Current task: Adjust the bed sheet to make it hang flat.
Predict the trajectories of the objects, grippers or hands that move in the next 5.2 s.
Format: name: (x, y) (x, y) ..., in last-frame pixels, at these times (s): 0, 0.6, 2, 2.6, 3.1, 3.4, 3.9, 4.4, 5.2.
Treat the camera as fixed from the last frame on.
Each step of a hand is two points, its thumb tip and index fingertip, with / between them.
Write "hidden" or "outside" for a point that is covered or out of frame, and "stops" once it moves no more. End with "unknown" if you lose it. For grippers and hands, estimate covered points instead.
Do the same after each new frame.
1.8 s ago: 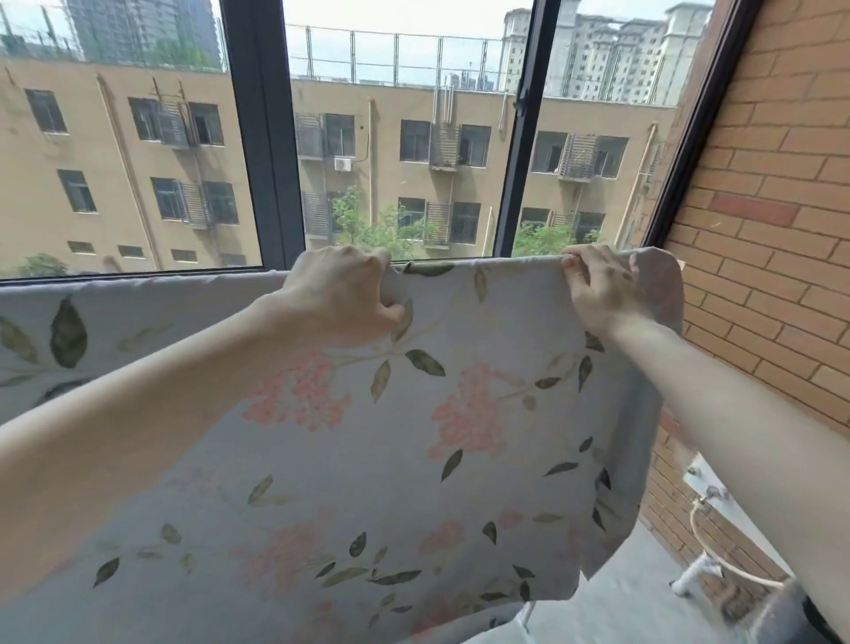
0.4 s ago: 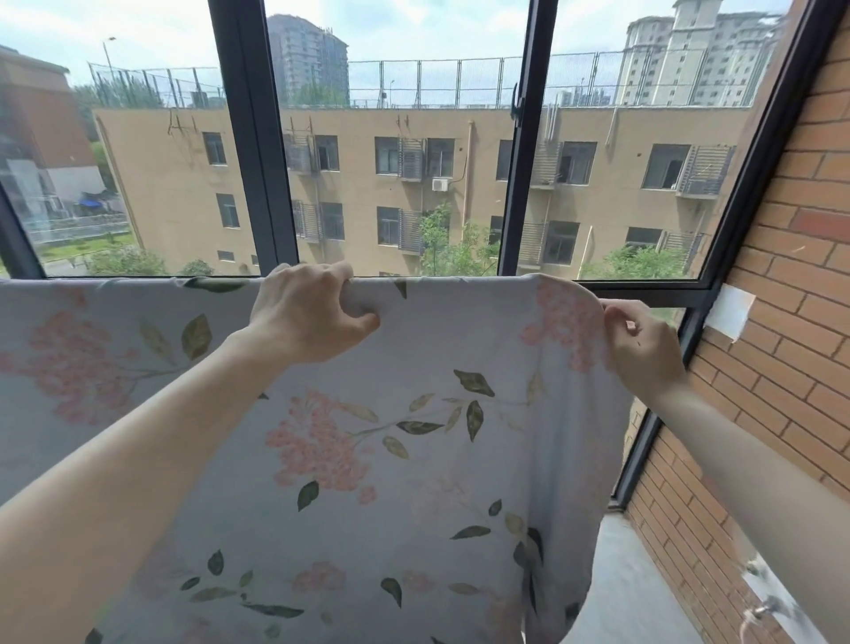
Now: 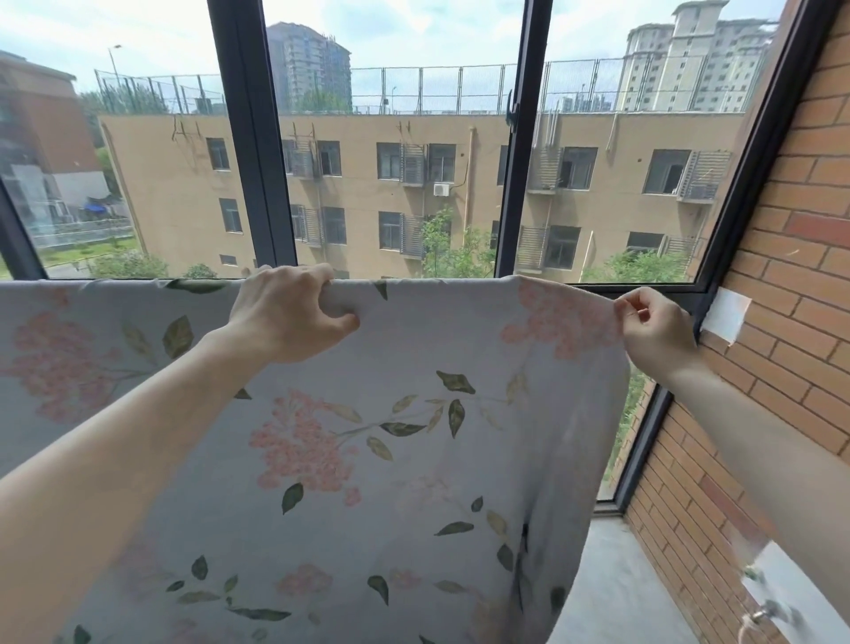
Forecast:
floral bed sheet: (286, 465) (285, 459) (253, 429) (253, 429) (332, 518) (344, 528) (338, 561) (278, 447) (278, 447)
left hand: (357, 309)/(329, 300) (356, 304)/(329, 300) outside outside (284, 643)/outside outside outside outside outside
right hand: (616, 304)/(614, 317) (571, 319)/(561, 325) outside outside outside outside outside outside outside

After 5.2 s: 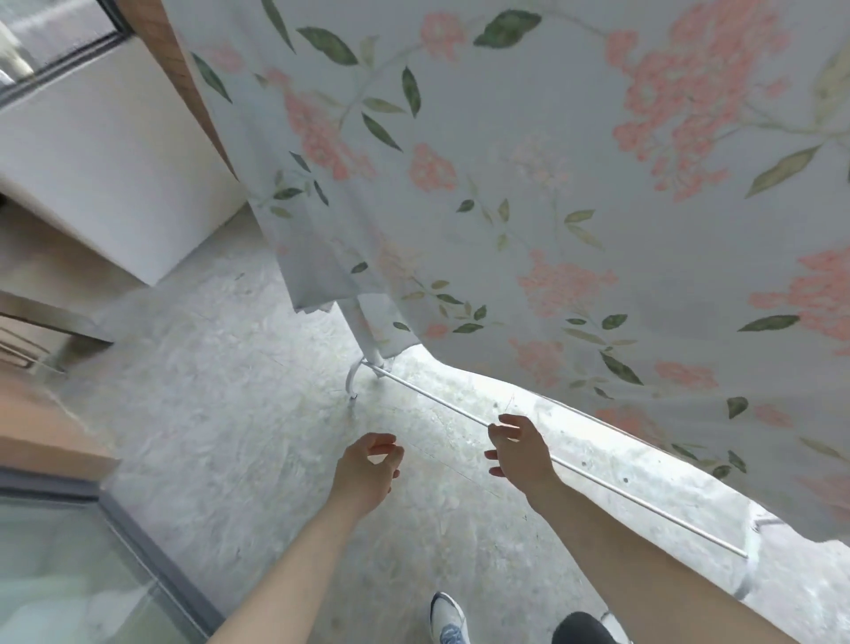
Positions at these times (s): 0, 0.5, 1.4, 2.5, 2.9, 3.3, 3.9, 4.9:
floral bed sheet: (571, 219) (571, 219) (571, 219) (391, 238) (400, 252) (402, 261) (389, 210) (443, 154)
left hand: (397, 448)/(396, 441) (305, 361)/(306, 358) (292, 282)/(293, 292) (311, 308)/(309, 318) (321, 323)/(321, 332) (327, 324)/(327, 331) (273, 267)/(270, 259) outside
right hand: (492, 427)/(498, 420) (401, 356)/(412, 352) (348, 276)/(362, 287) (367, 317)/(362, 321) (374, 334)/(369, 337) (382, 337)/(378, 339) (332, 309)/(346, 305) outside

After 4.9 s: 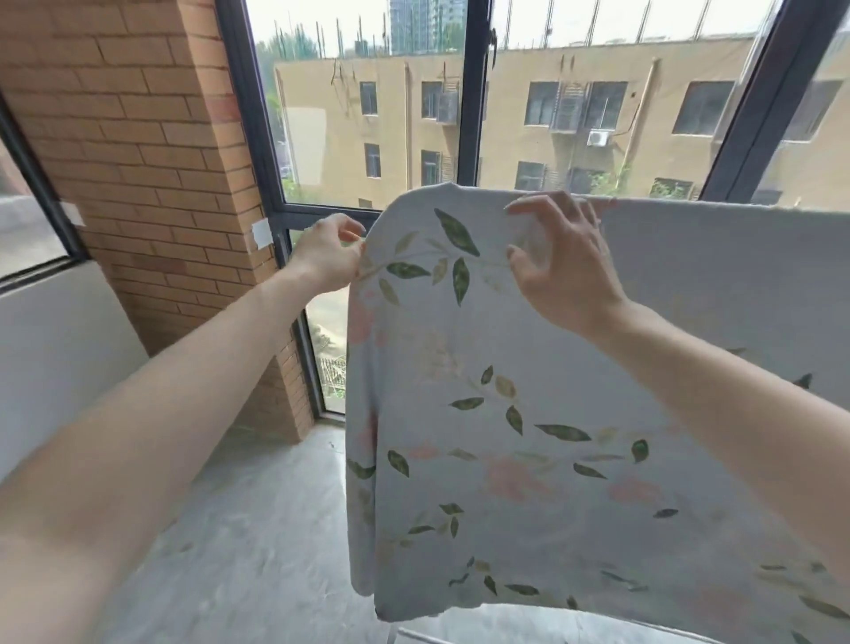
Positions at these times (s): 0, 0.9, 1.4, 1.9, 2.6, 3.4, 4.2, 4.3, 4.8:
floral bed sheet: (624, 412) (639, 401) (645, 407) (645, 407) (645, 407) (741, 412) (786, 423) (787, 430) (768, 427)
left hand: (366, 240)/(366, 234) (368, 261)/(371, 270) (431, 424)/(427, 389) (641, 517)/(644, 486) outside outside outside outside outside
right hand: (513, 252)/(512, 215) (542, 217)/(552, 182) (583, 500)/(583, 455) (760, 616)/(755, 563) outside outside outside outside outside

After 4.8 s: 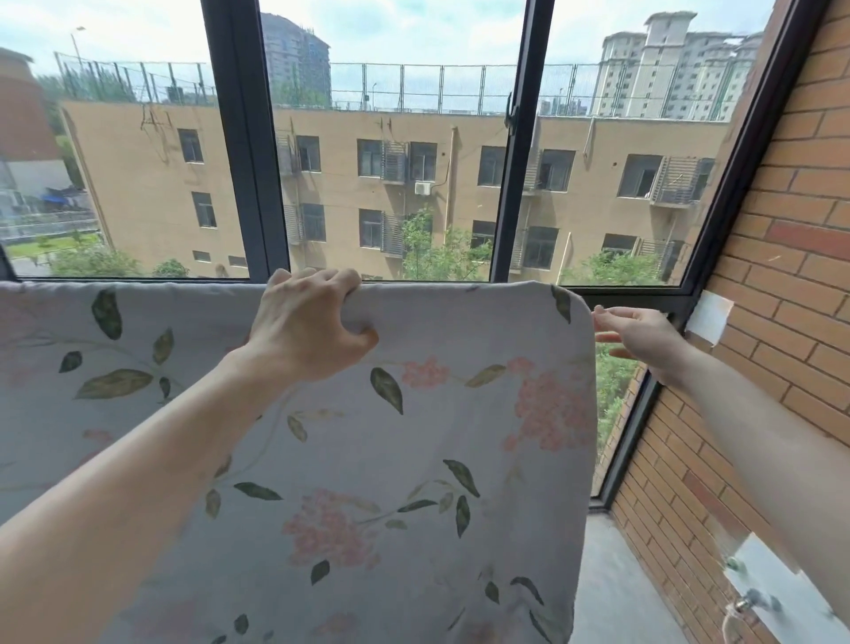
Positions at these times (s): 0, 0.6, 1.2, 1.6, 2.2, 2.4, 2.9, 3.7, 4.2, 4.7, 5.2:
floral bed sheet: (279, 465) (275, 473) (250, 487) (233, 478) (193, 488) (196, 495) (172, 494) (81, 467) (51, 490) (16, 504) (16, 511)
left hand: (374, 325)/(352, 305) (384, 325)/(361, 307) (376, 333)/(354, 307) (171, 329)/(128, 304) (17, 358)/(12, 293) outside outside outside outside outside outside
right hand: (591, 309)/(580, 325) (545, 304)/(544, 297) (471, 279)/(492, 314) (477, 276)/(473, 306) (180, 284)/(211, 312) (190, 278)/(222, 313) outside outside outside outside outside

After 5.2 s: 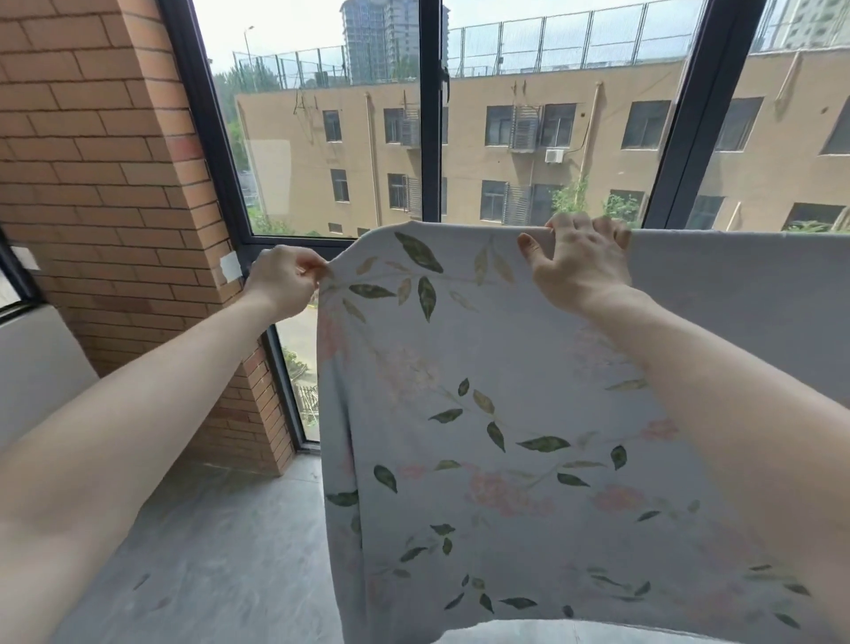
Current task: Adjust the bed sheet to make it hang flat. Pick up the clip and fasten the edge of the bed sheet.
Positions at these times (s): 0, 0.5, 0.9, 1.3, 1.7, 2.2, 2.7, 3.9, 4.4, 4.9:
floral bed sheet: (598, 432) (610, 427) (618, 417) stops
left hand: (319, 268)/(331, 271) (359, 283)/(372, 245) (392, 377)/(403, 312) (584, 601)/(613, 545) outside outside outside outside outside outside
right hand: (526, 237)/(550, 240) (528, 247)/(554, 236) (551, 393)/(568, 340) outside/(754, 600) outside unknown

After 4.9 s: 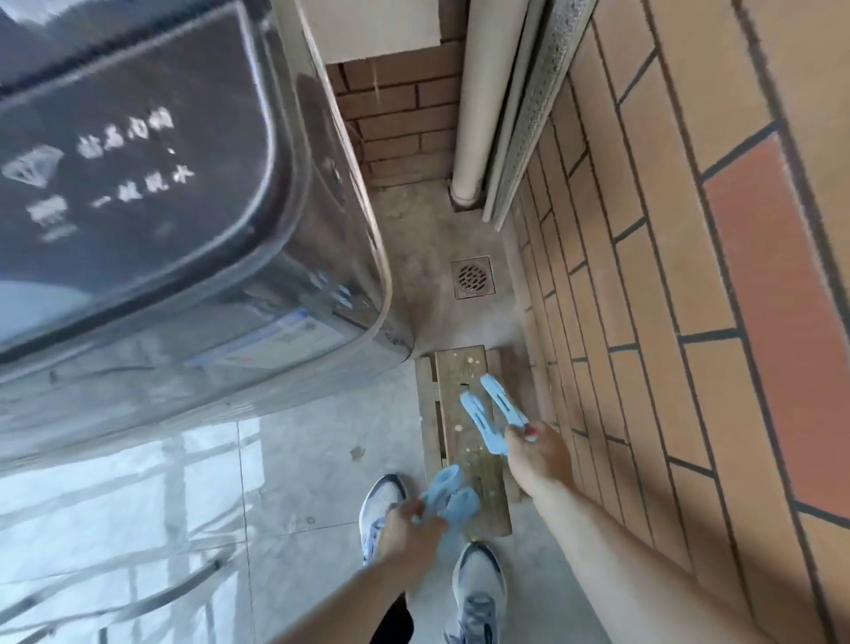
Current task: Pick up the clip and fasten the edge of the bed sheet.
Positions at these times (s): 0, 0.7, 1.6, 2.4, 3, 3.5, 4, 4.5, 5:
large light blue clip: (495, 414) outside hidden hidden hidden hidden hidden hidden hidden
large light blue clip: (449, 499) outside hidden hidden hidden hidden hidden hidden hidden

